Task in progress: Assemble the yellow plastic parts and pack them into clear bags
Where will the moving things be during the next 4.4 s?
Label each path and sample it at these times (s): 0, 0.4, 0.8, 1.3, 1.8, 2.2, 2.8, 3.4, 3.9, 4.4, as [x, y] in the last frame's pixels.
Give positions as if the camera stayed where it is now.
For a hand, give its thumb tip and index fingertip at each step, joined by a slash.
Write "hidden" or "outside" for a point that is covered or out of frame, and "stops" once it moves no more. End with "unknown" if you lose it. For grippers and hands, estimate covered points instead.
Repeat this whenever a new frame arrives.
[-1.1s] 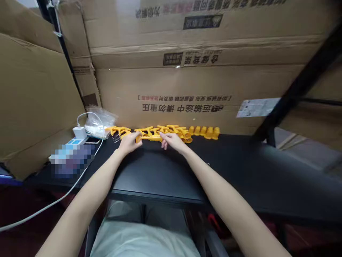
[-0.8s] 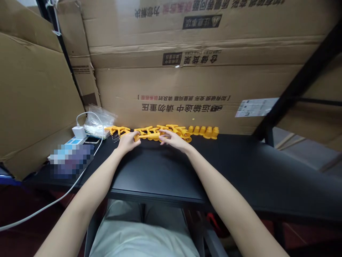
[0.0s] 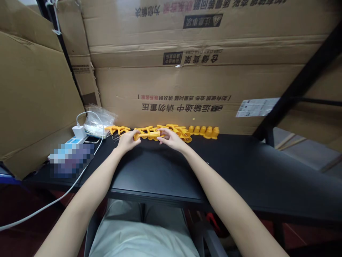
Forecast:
yellow corkscrew assembly: [149, 135] [150, 135] [149, 134] [149, 134] [149, 135] [149, 136] [150, 135] [150, 134] [151, 135] [163, 129]
left hand: [138, 139]/[139, 133] [140, 138]/[142, 133] [138, 137]/[139, 132] [141, 137]/[140, 134] [141, 136]/[140, 134] [141, 136]/[139, 133] [142, 136]/[139, 132] [143, 137]/[140, 132] [145, 138]/[141, 132] [148, 142]/[148, 134]
right hand: [157, 138]/[157, 132] [159, 128]/[162, 141] [157, 139]/[156, 128] [157, 137]/[156, 130] [156, 137]/[156, 132] [156, 135]/[156, 135] [157, 130]/[160, 138] [158, 130]/[160, 138] [160, 130]/[159, 137] [168, 127]/[172, 128]

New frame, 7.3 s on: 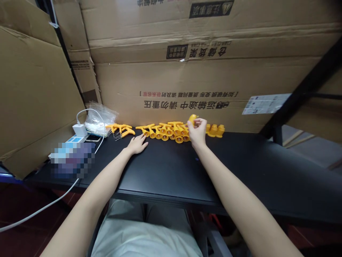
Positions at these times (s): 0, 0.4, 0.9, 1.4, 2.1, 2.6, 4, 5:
yellow plastic sleeve: [193, 121] [167, 134] [167, 136] [161, 139] [158, 140] [156, 140] [161, 136] [161, 137]
yellow T-handle with metal screw: [127, 132] [127, 132] [127, 132] [127, 128] [135, 128] [136, 127] [146, 133] [148, 135]
left hand: [148, 143]/[147, 136] [145, 143]/[146, 139] [126, 137]/[129, 136] [130, 132]/[133, 127] [139, 133]/[142, 129] [140, 134]/[142, 129] [146, 136]/[150, 133] [143, 136]/[153, 130]
right hand: [187, 121]/[193, 120] [163, 136]/[168, 133] [164, 137]/[166, 135] [160, 142]/[158, 138] [157, 143]/[155, 138] [155, 143]/[153, 138] [158, 139]/[156, 134] [159, 139]/[156, 134]

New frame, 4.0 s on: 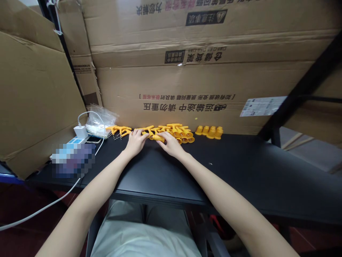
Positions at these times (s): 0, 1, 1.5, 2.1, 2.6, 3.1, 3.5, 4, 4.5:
left hand: [146, 138]/[149, 135] [143, 138]/[152, 132] [142, 138]/[145, 128] [141, 140]/[142, 131] [140, 139]/[142, 134] stops
right hand: [157, 141]/[155, 136] [158, 141]/[155, 136] [157, 142]/[153, 136] [159, 141]/[158, 133] [161, 134]/[163, 142] [159, 137]/[160, 135] [162, 129]/[165, 141] [161, 131]/[162, 145] [159, 133]/[161, 139]

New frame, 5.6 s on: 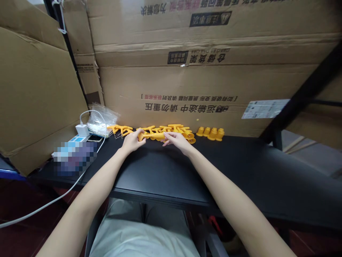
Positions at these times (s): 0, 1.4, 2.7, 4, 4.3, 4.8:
right hand: [162, 133]/[160, 136] [162, 133]/[161, 137] [163, 129]/[166, 141] [164, 129]/[167, 140] [164, 129]/[161, 137] [163, 133]/[161, 136]

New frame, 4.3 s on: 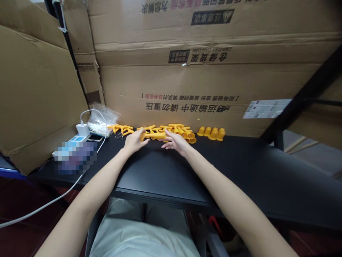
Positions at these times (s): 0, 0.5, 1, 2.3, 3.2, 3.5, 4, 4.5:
yellow T-handle with metal screw: [127, 131] [127, 131] [127, 131] [127, 131] [130, 133] [125, 126] [122, 123] [126, 125]
left hand: [148, 140]/[146, 133] [148, 140]/[145, 133] [148, 139]/[145, 123] [132, 138]/[132, 133] [126, 136]/[128, 134] [123, 131]/[123, 125] [123, 126]/[117, 124] [131, 128]/[125, 125]
right hand: [165, 128]/[162, 137] [163, 132]/[161, 135] [166, 131]/[167, 130] [144, 136]/[139, 132] [145, 135]/[140, 131] [146, 135]/[142, 130] [145, 135]/[146, 131] [165, 125]/[161, 119]

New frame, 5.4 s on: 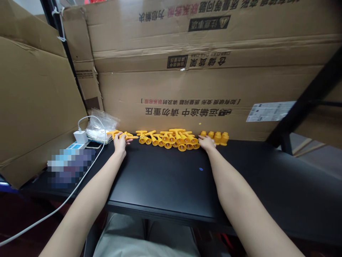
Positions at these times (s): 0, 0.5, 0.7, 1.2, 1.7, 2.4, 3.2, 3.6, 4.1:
yellow T-handle with metal screw: [126, 136] [129, 139] [131, 140] [134, 140] [142, 140] stops
yellow plastic sleeve: [203, 134] [195, 124] [176, 127] [159, 139] [157, 141] [161, 144] [158, 143] stops
left hand: [126, 134]/[123, 131] [131, 136]/[131, 132] [133, 137]/[133, 132] [134, 137]/[134, 132] [140, 138]/[141, 134] [142, 148]/[144, 142] stops
right hand: [199, 139]/[197, 136] [191, 127]/[198, 121] [173, 132]/[177, 126] [164, 143]/[162, 136] [161, 144]/[160, 137] [161, 139]/[161, 144] [160, 140]/[160, 143] [162, 135]/[164, 148] [159, 145]/[160, 141]

